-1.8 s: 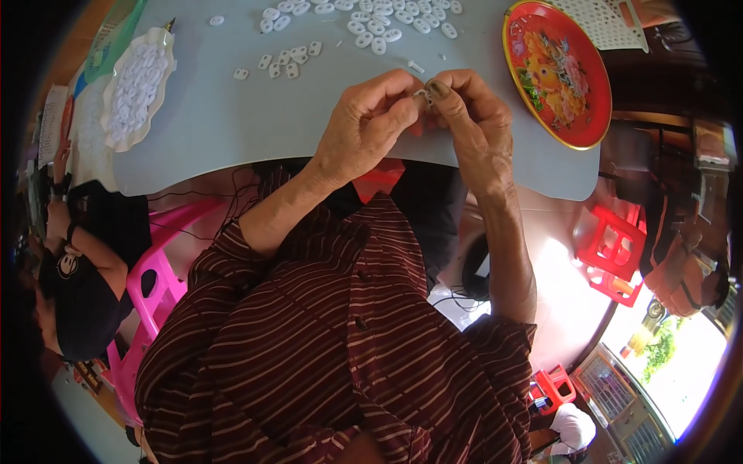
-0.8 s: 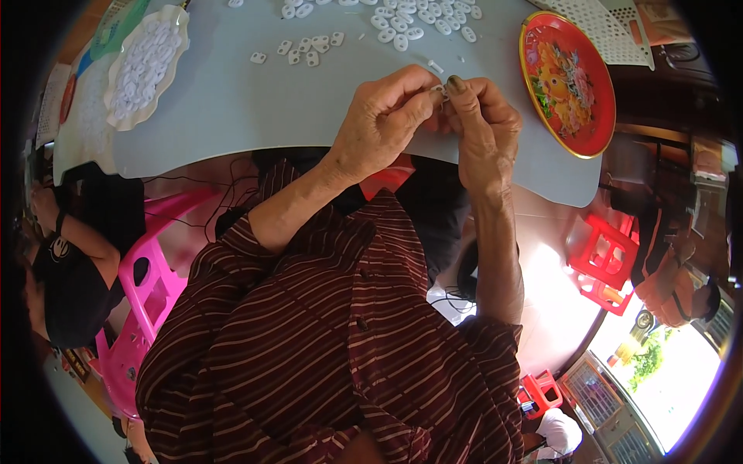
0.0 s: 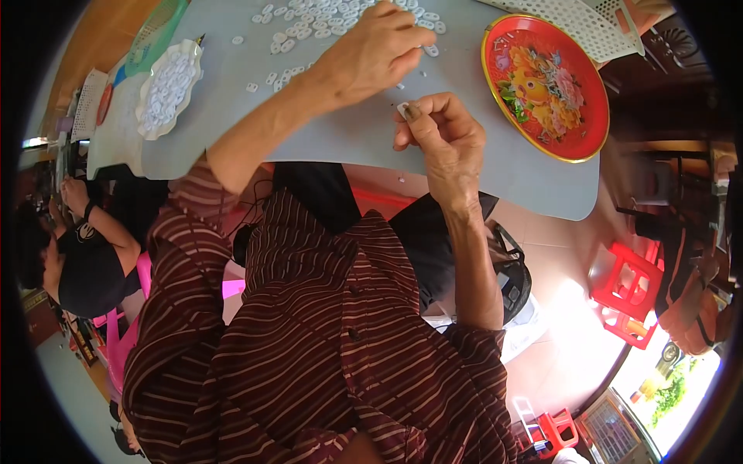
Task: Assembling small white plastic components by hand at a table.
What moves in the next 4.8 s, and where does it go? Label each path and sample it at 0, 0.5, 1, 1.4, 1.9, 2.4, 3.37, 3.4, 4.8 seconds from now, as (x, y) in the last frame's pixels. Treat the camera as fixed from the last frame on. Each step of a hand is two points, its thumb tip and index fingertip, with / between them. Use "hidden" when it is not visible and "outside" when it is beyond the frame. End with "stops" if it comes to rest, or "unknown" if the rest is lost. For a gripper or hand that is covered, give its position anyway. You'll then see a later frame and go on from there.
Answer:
small white plastic piece with holes: (404, 110) (434, 97) (426, 89) (421, 90) (417, 96) stops
white oval plastic shell: (431, 50) (425, 45) (424, 53) (423, 61) (421, 73) (421, 77) (421, 88) (420, 87) (415, 86)
left hand: (413, 54)/(426, 42) (414, 51)/(418, 50) (406, 86)/(420, 85) (398, 84)/(409, 83) (411, 63)/(413, 66) (408, 64)/(413, 69) (410, 83)/(419, 74) (410, 84)/(419, 75) (405, 84)/(396, 95)
right hand: (410, 111)/(408, 115) (444, 100)/(439, 99) (436, 92)/(430, 89) (430, 92)/(426, 89) (424, 94)/(433, 85) (421, 96)/(433, 77) (417, 99)/(428, 79) stops

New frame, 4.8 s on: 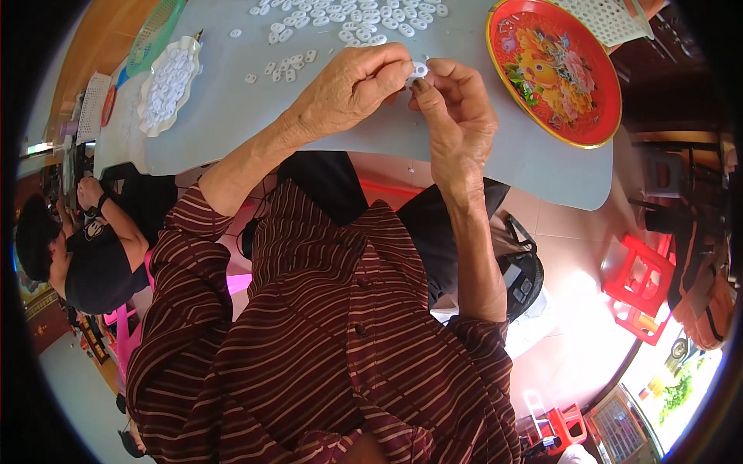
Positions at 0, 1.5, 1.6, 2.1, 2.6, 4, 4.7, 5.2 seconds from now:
small white plastic piece with holes: (416, 77) hidden (430, 116) (428, 116) (432, 118) (434, 110) hidden hidden
white oval plastic shell: (418, 70) hidden (431, 114) (429, 109) (433, 112) (434, 107) hidden hidden
left hand: (407, 68)/(399, 80) (418, 105)/(405, 130) (416, 97)/(412, 130) (420, 101)/(421, 120) (422, 105)/(412, 125) (423, 107)/(414, 131) (379, 119)/(379, 140) (357, 127)/(354, 144)
right hand: (419, 84)/(430, 65) (419, 123)/(429, 115) (418, 120)/(428, 113) (416, 127)/(426, 100) (415, 129)/(427, 101) (432, 120)/(431, 106) outside (330, 58)/(328, 52)

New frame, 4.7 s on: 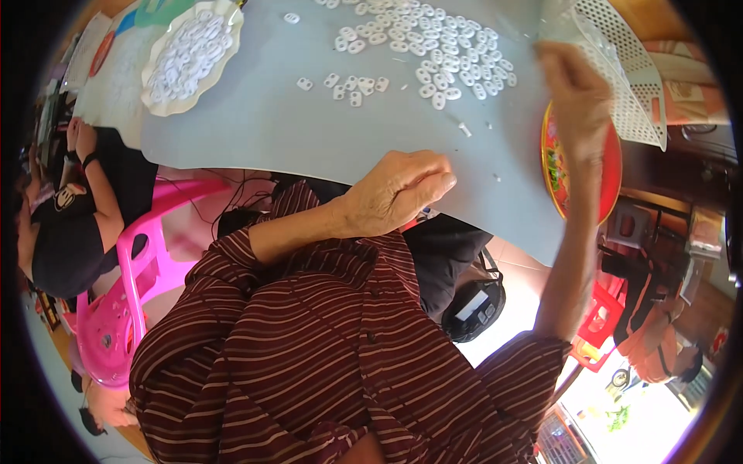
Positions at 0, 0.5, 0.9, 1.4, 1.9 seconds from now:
small white plastic piece with holes: (382, 84) (380, 84) (377, 84) (403, 98) (450, 128)
left hand: (446, 181)/(434, 195) (424, 182)/(411, 193) (427, 184)/(414, 193) (423, 174)/(414, 180) (445, 138)/(442, 135)
right hand: (545, 57)/(539, 50) (394, 85)/(392, 76) (389, 83)/(393, 77) (409, 106)/(407, 93) (463, 131)/(454, 131)

